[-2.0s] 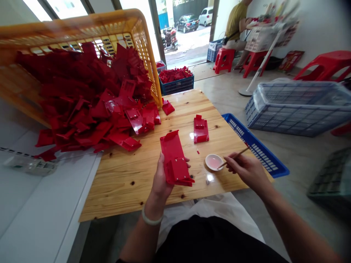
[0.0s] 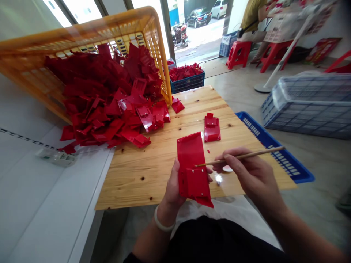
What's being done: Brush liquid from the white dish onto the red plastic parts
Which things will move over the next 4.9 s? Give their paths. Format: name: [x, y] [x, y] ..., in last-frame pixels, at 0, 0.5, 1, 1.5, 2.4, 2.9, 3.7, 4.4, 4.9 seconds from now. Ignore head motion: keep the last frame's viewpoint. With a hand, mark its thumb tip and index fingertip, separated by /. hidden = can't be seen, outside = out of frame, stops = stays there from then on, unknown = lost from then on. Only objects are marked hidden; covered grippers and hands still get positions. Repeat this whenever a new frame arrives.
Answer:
thin wooden brush: [240, 157] [261, 153] [265, 158] [269, 162] [246, 160] [251, 159] [240, 176] [241, 160] [240, 159]
red plastic part: [194, 168] [190, 145] [201, 128] stops
red plastic part: [145, 118] [145, 118] [145, 118] [168, 125] [177, 163] [183, 162] [191, 170] stops
left hand: [177, 156]/[205, 164] [184, 134]/[191, 139] [187, 119]/[184, 114] [170, 141]/[170, 143] [183, 160]/[170, 146] [178, 154]/[188, 155] [178, 157]/[200, 164] [176, 156]/[201, 163] [177, 155]/[203, 161]
right hand: [226, 156]/[223, 157] [250, 151]/[243, 151] unknown

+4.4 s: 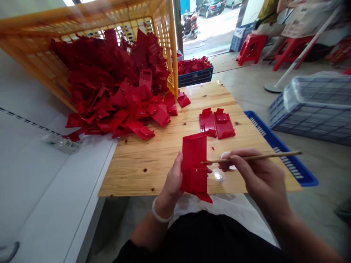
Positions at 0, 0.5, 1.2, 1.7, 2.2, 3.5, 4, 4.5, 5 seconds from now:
thin wooden brush: [251, 158] [249, 157] [282, 157] [279, 158] [277, 159] [283, 154] [263, 168] [260, 166] [251, 155]
red plastic part: [195, 165] [197, 164] [218, 119] [223, 120] stops
red plastic part: [140, 129] [140, 129] [140, 129] [138, 127] [140, 140] [190, 154] [197, 158] stops
left hand: [181, 150]/[206, 159] [181, 149]/[208, 157] [219, 114]/[217, 113] [141, 117]/[138, 117] [137, 138]/[141, 134] [179, 148]/[198, 154] [186, 153]/[198, 153] [185, 154]/[197, 152] [182, 150]/[209, 163]
right hand: [231, 157]/[227, 158] [234, 156]/[229, 157] [269, 154]/[261, 153] unknown

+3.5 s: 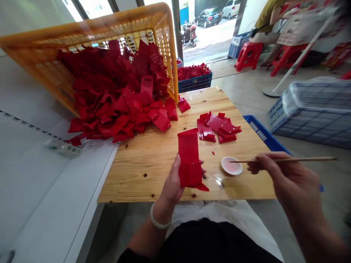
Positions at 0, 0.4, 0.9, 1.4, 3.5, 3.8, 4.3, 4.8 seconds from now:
thin wooden brush: [282, 160] [262, 174] [259, 172] [250, 161] [279, 169] [266, 165] [253, 165] [260, 163]
red plastic part: [190, 159] [197, 163] [196, 164] [197, 166] [216, 122] stops
red plastic part: [160, 120] [160, 120] [160, 120] [160, 120] [166, 125] [164, 130] [166, 129] [155, 139]
left hand: [179, 153]/[198, 159] [186, 159]/[198, 158] [185, 159]/[198, 157] [182, 155]/[209, 168] [163, 124]/[159, 124] [161, 138]/[159, 131] [160, 138]/[161, 128] [160, 140]/[157, 136]
right hand: [260, 157]/[257, 157] [230, 170]/[225, 167] [227, 168]/[223, 165] [235, 159]/[229, 158] [264, 167]/[260, 166] [256, 162]/[253, 163] [243, 164]/[242, 167] [250, 161]/[247, 164]

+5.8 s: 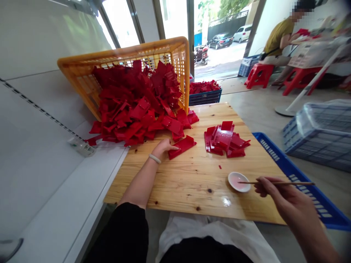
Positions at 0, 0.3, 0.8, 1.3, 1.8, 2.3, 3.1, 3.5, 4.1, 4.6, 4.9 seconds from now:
thin wooden brush: [276, 183] [286, 183] [277, 179] [259, 177] [263, 179] [263, 180] [259, 180] [291, 182] [279, 182] [271, 183] [262, 178]
red plastic part: [182, 147] [185, 152] [204, 173] [205, 177] [206, 176] [208, 177] [208, 174] [223, 136] [235, 133] stops
red plastic part: [171, 124] [171, 124] [171, 124] [171, 124] [171, 124] [171, 124] [171, 124] [171, 124] [173, 128] [186, 168] [184, 175]
left hand: [180, 149]/[173, 144] [189, 157]/[186, 154] [206, 184]/[206, 175] [209, 187]/[208, 176] [210, 187]/[209, 175] [212, 188]/[211, 177] [213, 181]/[209, 173] [227, 138]/[220, 134] [179, 124]/[176, 124] [181, 181]/[178, 186] [184, 172]/[176, 167]
right hand: [261, 180]/[258, 180] [268, 178]/[265, 177] [255, 177]/[252, 174] [240, 175]/[237, 174] [243, 178]/[240, 175] [241, 178]/[235, 176] [241, 178]/[235, 175] [271, 181]/[266, 175] unknown

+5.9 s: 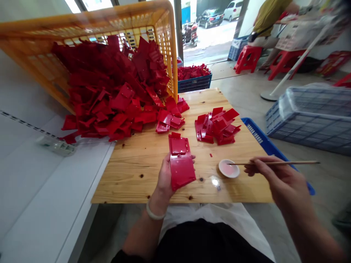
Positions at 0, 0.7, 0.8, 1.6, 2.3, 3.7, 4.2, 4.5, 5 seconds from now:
thin wooden brush: [273, 163] [247, 166] [247, 166] [247, 176] [246, 179] hidden [289, 179] [275, 175] [254, 167]
red plastic part: [181, 161] [199, 177] [199, 177] [200, 178] [199, 175] hidden hidden hidden hidden
red plastic part: [163, 123] [163, 123] [163, 123] [163, 123] [163, 123] [163, 123] [169, 128] [167, 148] [161, 148]
red plastic part: [176, 122] [176, 122] [176, 122] [176, 122] [176, 122] [176, 122] [160, 134] [181, 143] [175, 138]
left hand: [172, 153]/[189, 154] [186, 160]/[209, 168] [186, 160]/[208, 168] [187, 158]/[207, 171] [190, 158]/[204, 170] [218, 112]/[214, 111] [179, 141]/[179, 145] [166, 148]/[160, 149] [165, 152]/[167, 147]
right hand: [253, 162]/[251, 161] [230, 163]/[227, 164] [229, 164]/[226, 164] [222, 174]/[218, 169] [221, 176]/[216, 171] unknown

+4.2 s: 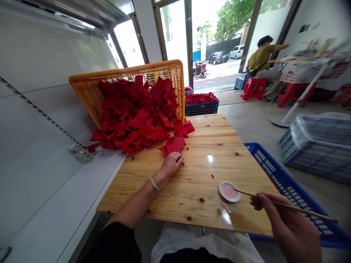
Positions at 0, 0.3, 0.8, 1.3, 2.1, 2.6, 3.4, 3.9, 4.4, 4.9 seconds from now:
thin wooden brush: [285, 205] [271, 199] [253, 191] [252, 191] [248, 185] [240, 184] [238, 188] [243, 188] [284, 200] [257, 197]
red plastic part: [174, 145] [171, 164] [166, 162] [187, 174] [194, 183] [192, 184] [195, 186] [202, 185] [238, 160] [238, 160]
red plastic part: [166, 150] [183, 159] [176, 153] [176, 153] [176, 153] [176, 153] [176, 153] [176, 153] [176, 153] [184, 156]
left hand: [183, 159]/[183, 163] [170, 164]/[165, 164] [169, 166]/[171, 162] [179, 168]/[197, 179] [185, 173]/[211, 191] [184, 174]/[210, 191] [188, 177]/[202, 179] [196, 173]/[207, 178] unknown
right hand: [259, 197]/[258, 195] [248, 194]/[248, 191] [241, 188]/[243, 191] [240, 189]/[243, 192] [235, 183]/[231, 182] [227, 184]/[224, 182] [223, 190]/[215, 186] [228, 190]/[221, 185] [260, 195]/[259, 192] [241, 195]/[242, 194]

